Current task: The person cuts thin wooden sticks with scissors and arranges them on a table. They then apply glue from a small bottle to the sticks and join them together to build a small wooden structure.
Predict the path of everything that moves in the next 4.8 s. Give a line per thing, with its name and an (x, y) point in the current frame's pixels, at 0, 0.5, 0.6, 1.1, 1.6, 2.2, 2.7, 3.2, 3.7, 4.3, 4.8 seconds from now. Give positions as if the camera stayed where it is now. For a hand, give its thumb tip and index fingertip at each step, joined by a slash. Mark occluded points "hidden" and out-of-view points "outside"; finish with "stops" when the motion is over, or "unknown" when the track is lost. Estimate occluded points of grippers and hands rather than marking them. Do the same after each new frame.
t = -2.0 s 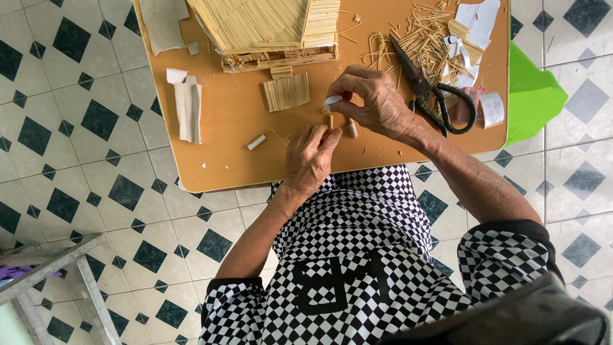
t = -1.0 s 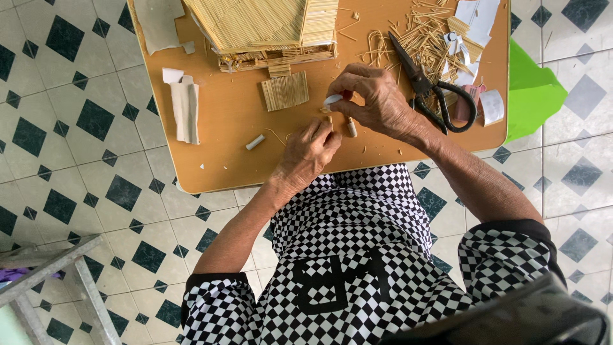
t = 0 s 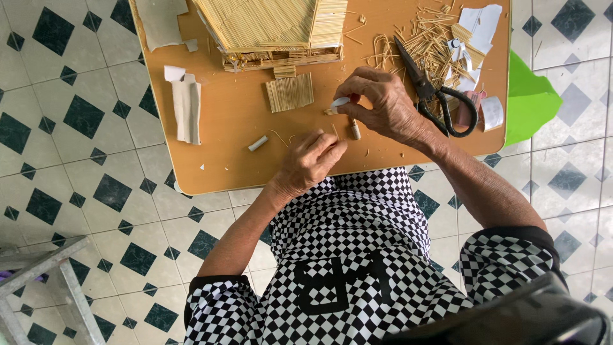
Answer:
small white glue bottle: (341, 102) (338, 104) (337, 103) (343, 101) (342, 102) (342, 102) (343, 101) (348, 124) (357, 106) (351, 85) (348, 85)
short bundle of thin wooden sticks: (334, 131) (314, 128) (309, 127) (315, 123) hidden hidden hidden hidden hidden (326, 103) (325, 97)
left hand: (340, 144)/(345, 144) (302, 134)/(305, 128) (301, 128)/(304, 122) (306, 120)/(310, 114) (325, 134)/(330, 128) (324, 138)/(334, 129) (324, 136)/(332, 127) (324, 137)/(328, 133) (323, 134)/(328, 129) (321, 104)/(323, 94) (323, 100)/(319, 89)
right hand: (333, 108)/(335, 97) (329, 109)/(334, 100) (330, 109)/(333, 100) (336, 105)/(340, 98) (332, 107)/(339, 97) (333, 104)/(340, 96) (335, 106)/(340, 98) (351, 125)/(351, 122) (359, 106)/(364, 102) (348, 83)/(349, 79) (346, 86)/(347, 83)

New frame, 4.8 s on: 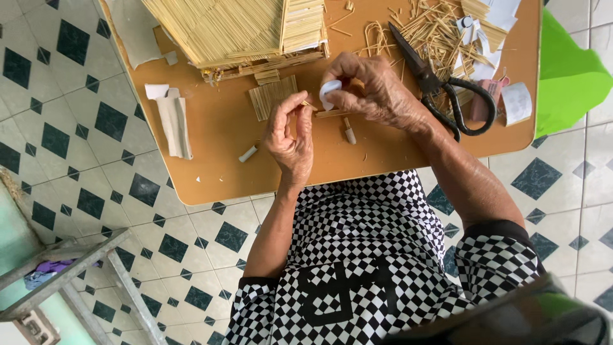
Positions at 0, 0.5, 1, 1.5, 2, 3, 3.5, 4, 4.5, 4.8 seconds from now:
small white glue bottle: (329, 92) (331, 102) (330, 106) (330, 106) (332, 105) (332, 101) stops
right hand: (326, 94)/(328, 89) (322, 109)/(327, 106) (323, 110)/(322, 108) (325, 111)/(324, 108) (326, 111)/(325, 107) (327, 106)/(326, 104) (324, 108)/(325, 105) (325, 105)/(324, 102) stops

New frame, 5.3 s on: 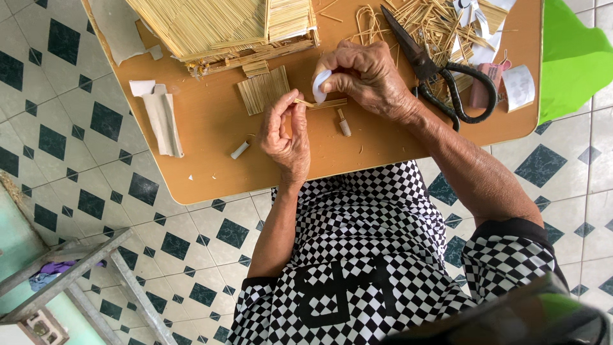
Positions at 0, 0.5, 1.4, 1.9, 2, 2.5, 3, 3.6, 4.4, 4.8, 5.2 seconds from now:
small white glue bottle: (321, 83) (322, 82) (320, 80) (320, 82) (319, 83) (320, 82) (321, 83) (320, 83) (320, 83) (319, 92) (319, 115)
short bundle of thin wooden sticks: (304, 103) (301, 103) (296, 104) (301, 111) (301, 112) (296, 114) (295, 117) (282, 127) (286, 133) (286, 125) (285, 134)
left hand: (299, 105)/(295, 95) (297, 105)/(290, 94) (297, 107)/(284, 93) (303, 110)/(292, 100) (303, 110)/(292, 101) (291, 116)/(283, 99) (288, 123)/(280, 118) (280, 136)/(285, 120) (284, 138)/(281, 133) (285, 128)/(280, 124) (285, 135)/(281, 131)
right hand: (314, 88)/(315, 83) (320, 83)/(318, 76) (320, 77)/(319, 74) (318, 81)/(316, 85) (317, 80)/(316, 82) (320, 80)/(320, 75) (319, 81)/(318, 78) (317, 80)/(315, 80) (317, 81)/(317, 80) (320, 91)/(318, 83) (324, 108)/(318, 99)

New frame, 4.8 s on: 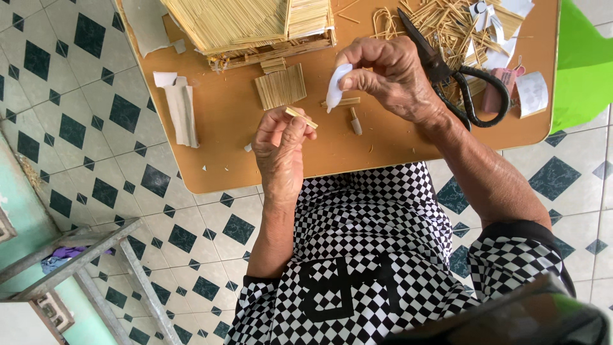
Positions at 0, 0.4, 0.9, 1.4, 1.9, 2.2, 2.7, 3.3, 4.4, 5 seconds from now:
small white glue bottle: (336, 86) (335, 106) (323, 128) (311, 144) (302, 156) (299, 162) (282, 175) stops
short bundle of thin wooden sticks: (302, 118) (300, 126) (305, 145) (302, 156) (298, 157) (298, 155) (289, 151) stops
left hand: (301, 121)/(295, 118) (301, 127)/(296, 123) (298, 142)/(300, 147) (293, 153)/(296, 160) (290, 157)/(292, 160) (290, 154)/(293, 159) (283, 152)/(285, 155) stops
right hand: (337, 85)/(335, 78) (341, 100)/(335, 91) (331, 124)/(320, 112) (313, 143)/(305, 129) (305, 158)/(294, 144) (299, 169)/(295, 162) (278, 190)/(274, 176) (275, 199)/(272, 182) (280, 200)/(276, 180) (281, 190)/(279, 174)

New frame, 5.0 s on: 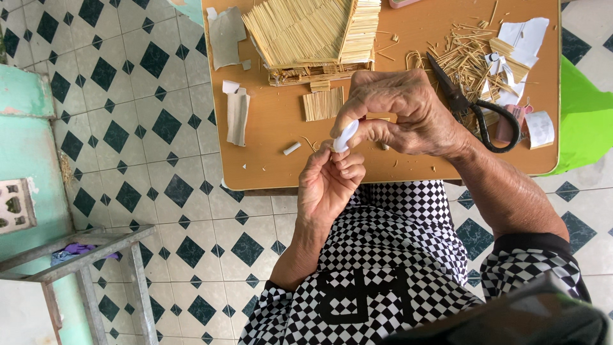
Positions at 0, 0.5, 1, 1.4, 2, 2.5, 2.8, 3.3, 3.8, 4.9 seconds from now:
small white glue bottle: (345, 136) (344, 138) (346, 142) (349, 142) (352, 143) (350, 151) (345, 154) (341, 159) (338, 161) (329, 165)
right hand: (343, 143)/(340, 135) (337, 151)/(336, 142) (347, 148)/(347, 143) (347, 150)/(347, 141) (350, 154)/(348, 144) (352, 159)/(350, 148) (344, 163)/(346, 152) (342, 168)/(337, 158) (339, 169)/(333, 157) (330, 175)/(325, 163)

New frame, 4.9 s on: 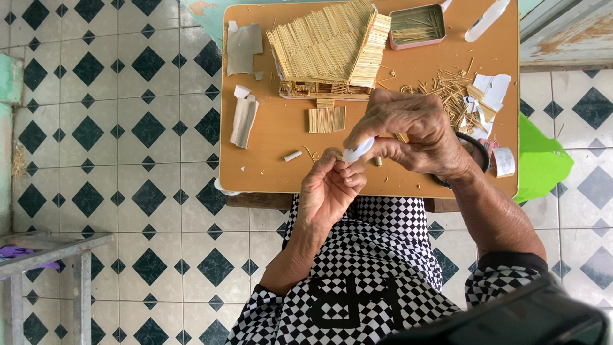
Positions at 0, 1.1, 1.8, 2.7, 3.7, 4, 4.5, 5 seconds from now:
small white glue bottle: (358, 150) (352, 137) (351, 140) (353, 145) (351, 151) (350, 151) (353, 146) (356, 151)
right hand: (360, 158)/(353, 149) (354, 131)/(354, 130) (349, 135)/(351, 134) (352, 144)/(351, 138) (350, 153)/(348, 143) (347, 157)/(344, 146) (352, 145)/(354, 136) (356, 157)/(353, 145)

